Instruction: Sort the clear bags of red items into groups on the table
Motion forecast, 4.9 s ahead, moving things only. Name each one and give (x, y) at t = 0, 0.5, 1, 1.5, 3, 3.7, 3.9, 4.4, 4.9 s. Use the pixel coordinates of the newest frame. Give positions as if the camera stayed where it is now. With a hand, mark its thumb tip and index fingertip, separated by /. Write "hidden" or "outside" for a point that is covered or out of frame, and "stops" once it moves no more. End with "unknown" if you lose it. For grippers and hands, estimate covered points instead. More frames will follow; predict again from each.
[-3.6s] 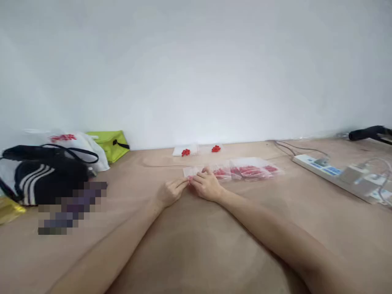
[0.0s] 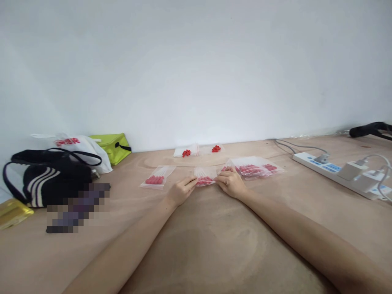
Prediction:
clear bag of red-capped tubes: (205, 177) (204, 177) (201, 177) (200, 177) (198, 176) stops
left hand: (196, 185)/(200, 181) (193, 185)/(199, 184) (196, 184)/(193, 186) (198, 187)/(199, 187) (190, 184)/(196, 184) (196, 185)/(200, 184) (198, 186)/(202, 184) (194, 184)/(197, 183) (188, 183)/(192, 182)
right hand: (217, 179)/(214, 182) (213, 183)/(212, 182) (210, 185)/(208, 180) (203, 184)/(204, 181) (203, 182)/(202, 183) (206, 182)/(205, 184) (203, 183)/(205, 186) (206, 181)/(206, 184) (211, 179)/(210, 181)

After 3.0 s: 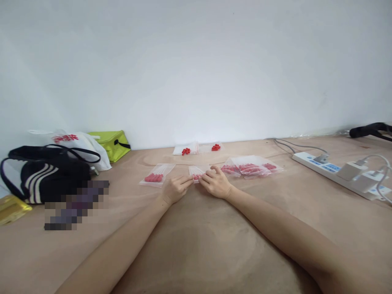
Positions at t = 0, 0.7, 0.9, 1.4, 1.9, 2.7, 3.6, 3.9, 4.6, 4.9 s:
clear bag of red-capped tubes: (197, 174) (194, 174) (193, 174) (195, 173) (196, 173) (189, 174) (167, 176) stops
left hand: (189, 182)/(195, 182) (195, 183)/(199, 182) (197, 184)/(201, 182) (193, 182)/(196, 182) (188, 182)/(191, 180) (175, 176)/(179, 174) (198, 195)/(200, 180) (202, 186)/(209, 182) (196, 186)/(199, 185) (195, 185)/(197, 187)
right hand: (202, 180)/(202, 181) (206, 180)/(205, 182) (202, 182)/(204, 184) (206, 180)/(205, 182) (211, 178)/(210, 180) (221, 179)/(216, 175) (220, 180)/(215, 179) (219, 184)/(209, 181) (218, 180)/(218, 183) (218, 180)/(219, 184)

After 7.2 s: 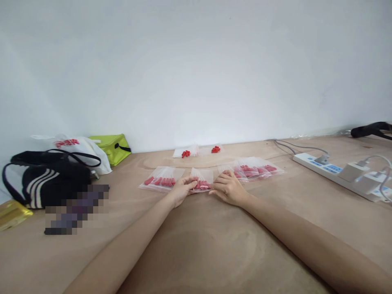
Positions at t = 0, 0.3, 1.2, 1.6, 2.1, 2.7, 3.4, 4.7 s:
clear bag of red-capped tubes: (202, 181) (174, 174) (175, 176) (175, 176) (175, 176) (175, 176) (175, 176) hidden
clear bag of red-capped tubes: hidden (228, 174) (212, 180) (210, 180) (208, 178) (208, 178) (207, 178) (177, 176)
left hand: (199, 180)/(199, 178) (173, 174)/(172, 169) (208, 196)/(211, 183) (208, 193)/(210, 183) (200, 187)/(203, 187) (198, 189)/(200, 189) (197, 188)/(201, 188) (173, 174)/(173, 169)
right hand: (213, 190)/(211, 188) (219, 180)/(224, 180) (225, 188)/(222, 177) (220, 181)/(215, 181) (223, 184)/(218, 185) (222, 185)/(220, 185) (205, 186)/(208, 188) (242, 175)/(237, 171)

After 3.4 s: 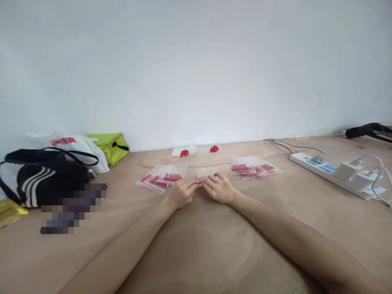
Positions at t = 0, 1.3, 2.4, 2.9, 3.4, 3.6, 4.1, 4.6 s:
clear bag of red-capped tubes: (205, 176) (175, 175) stops
clear bag of red-capped tubes: hidden (240, 168) (206, 178) (206, 177) stops
left hand: (196, 187)/(199, 187) (171, 173)/(172, 168) (199, 188)/(201, 190) (198, 188)/(198, 190) (197, 188)/(198, 190) (196, 187)/(198, 190) (201, 185)/(205, 184) (210, 186)/(211, 187)
right hand: (204, 185)/(206, 187) (239, 174)/(235, 170) (219, 185)/(221, 187) (221, 183)/(222, 187) (221, 186)/(218, 185) (221, 184)/(220, 185) (217, 184)/(218, 186) (216, 186)/(216, 187)

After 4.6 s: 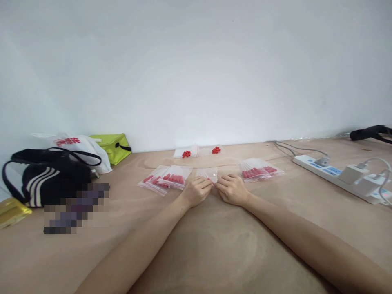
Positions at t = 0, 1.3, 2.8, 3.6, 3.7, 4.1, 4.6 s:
clear bag of red-capped tubes: (207, 176) (208, 184) (188, 166) stops
left hand: (212, 188)/(214, 188) (201, 184)/(200, 180) (211, 192)/(212, 182) (206, 186)/(207, 187) (205, 186)/(206, 187) (204, 186)/(205, 188) (208, 188)/(209, 190)
right hand: (218, 187)/(218, 189) (221, 184)/(222, 182) (219, 184)/(215, 181) (229, 182)/(224, 183) (229, 181)/(225, 183) (231, 182)/(226, 186) (216, 188)/(213, 188)

